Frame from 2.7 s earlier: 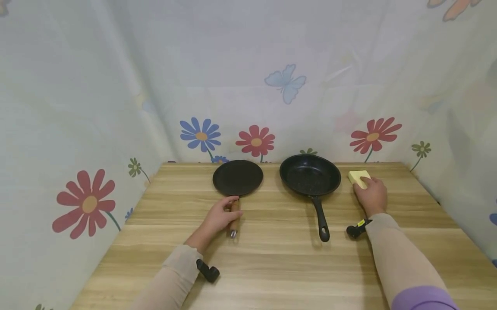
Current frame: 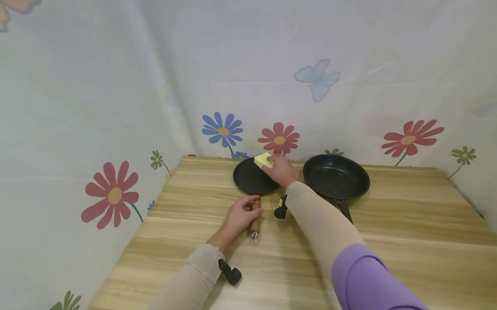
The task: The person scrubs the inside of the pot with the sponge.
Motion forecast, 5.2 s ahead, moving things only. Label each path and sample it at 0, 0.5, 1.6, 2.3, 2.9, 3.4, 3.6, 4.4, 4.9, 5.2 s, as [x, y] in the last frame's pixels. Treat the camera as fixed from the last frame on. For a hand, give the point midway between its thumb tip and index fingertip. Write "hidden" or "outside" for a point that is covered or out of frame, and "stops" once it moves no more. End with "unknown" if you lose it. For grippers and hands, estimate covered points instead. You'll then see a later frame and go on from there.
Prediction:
yellow sponge: [263, 161] [258, 164] [247, 167] [244, 171] [246, 169] [244, 170] [243, 172] [245, 178] [249, 181] [253, 184]
right hand: [261, 162] [256, 165] [244, 169] [242, 172] [243, 169] [242, 170] [240, 172] [243, 179] [248, 183] [253, 185]

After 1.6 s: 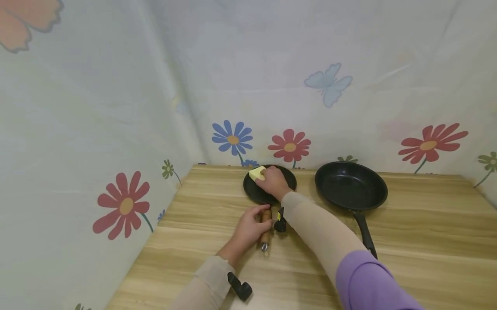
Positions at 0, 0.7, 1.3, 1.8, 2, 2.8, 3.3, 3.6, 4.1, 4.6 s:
yellow sponge: [257, 174] [254, 178] [256, 176] [254, 178] [253, 179] [255, 186] [259, 189] [264, 192] [267, 192] [259, 188]
right hand: [254, 176] [251, 180] [253, 176] [252, 178] [250, 180] [253, 186] [258, 191] [263, 192] [266, 193] [257, 191]

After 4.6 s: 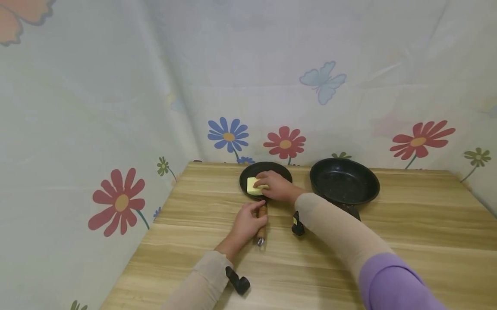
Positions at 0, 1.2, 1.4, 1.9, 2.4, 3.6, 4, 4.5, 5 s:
yellow sponge: [255, 185] [249, 178] [250, 177] [249, 183] [251, 184] [249, 185] [248, 183] [250, 177] [256, 170]
right hand: [254, 188] [248, 179] [247, 178] [250, 182] [250, 182] [250, 184] [248, 183] [247, 177] [253, 171]

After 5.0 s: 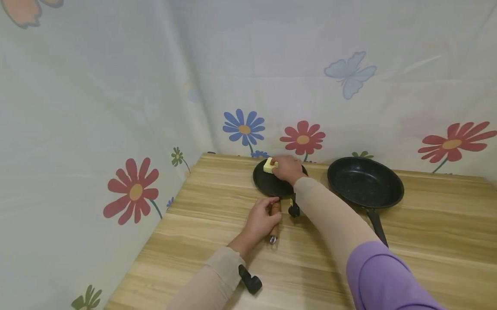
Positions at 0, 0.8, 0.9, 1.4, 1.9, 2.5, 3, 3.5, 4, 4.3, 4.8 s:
yellow sponge: [270, 165] [287, 166] [288, 166] [295, 171] [299, 178] [295, 188] [288, 190] [267, 182] [270, 183] [280, 186] [298, 183]
right hand: [267, 166] [284, 164] [285, 164] [292, 169] [294, 173] [294, 184] [286, 186] [265, 180] [267, 184] [278, 187] [295, 184]

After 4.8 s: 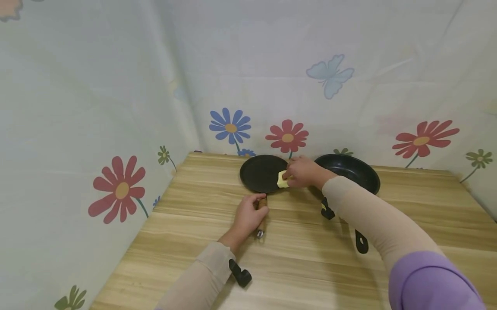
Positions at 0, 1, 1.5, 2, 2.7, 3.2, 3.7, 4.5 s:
yellow sponge: [283, 179] [280, 169] [270, 165] [265, 161] [257, 162] stops
right hand: [281, 180] [278, 169] [267, 164] [261, 164] [253, 165] stops

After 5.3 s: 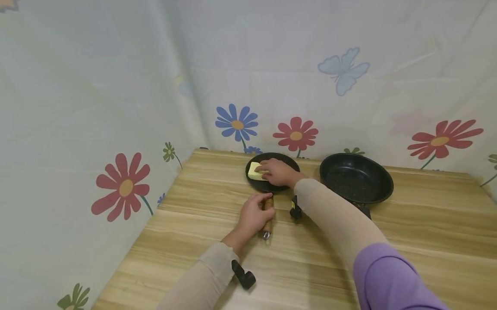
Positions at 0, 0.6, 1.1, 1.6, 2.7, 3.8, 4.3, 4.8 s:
yellow sponge: [256, 171] [261, 164] [257, 171] [265, 180] [273, 166] [265, 180] [264, 174] [262, 164]
right hand: [254, 173] [258, 165] [254, 172] [263, 182] [271, 167] [262, 182] [261, 176] [259, 166]

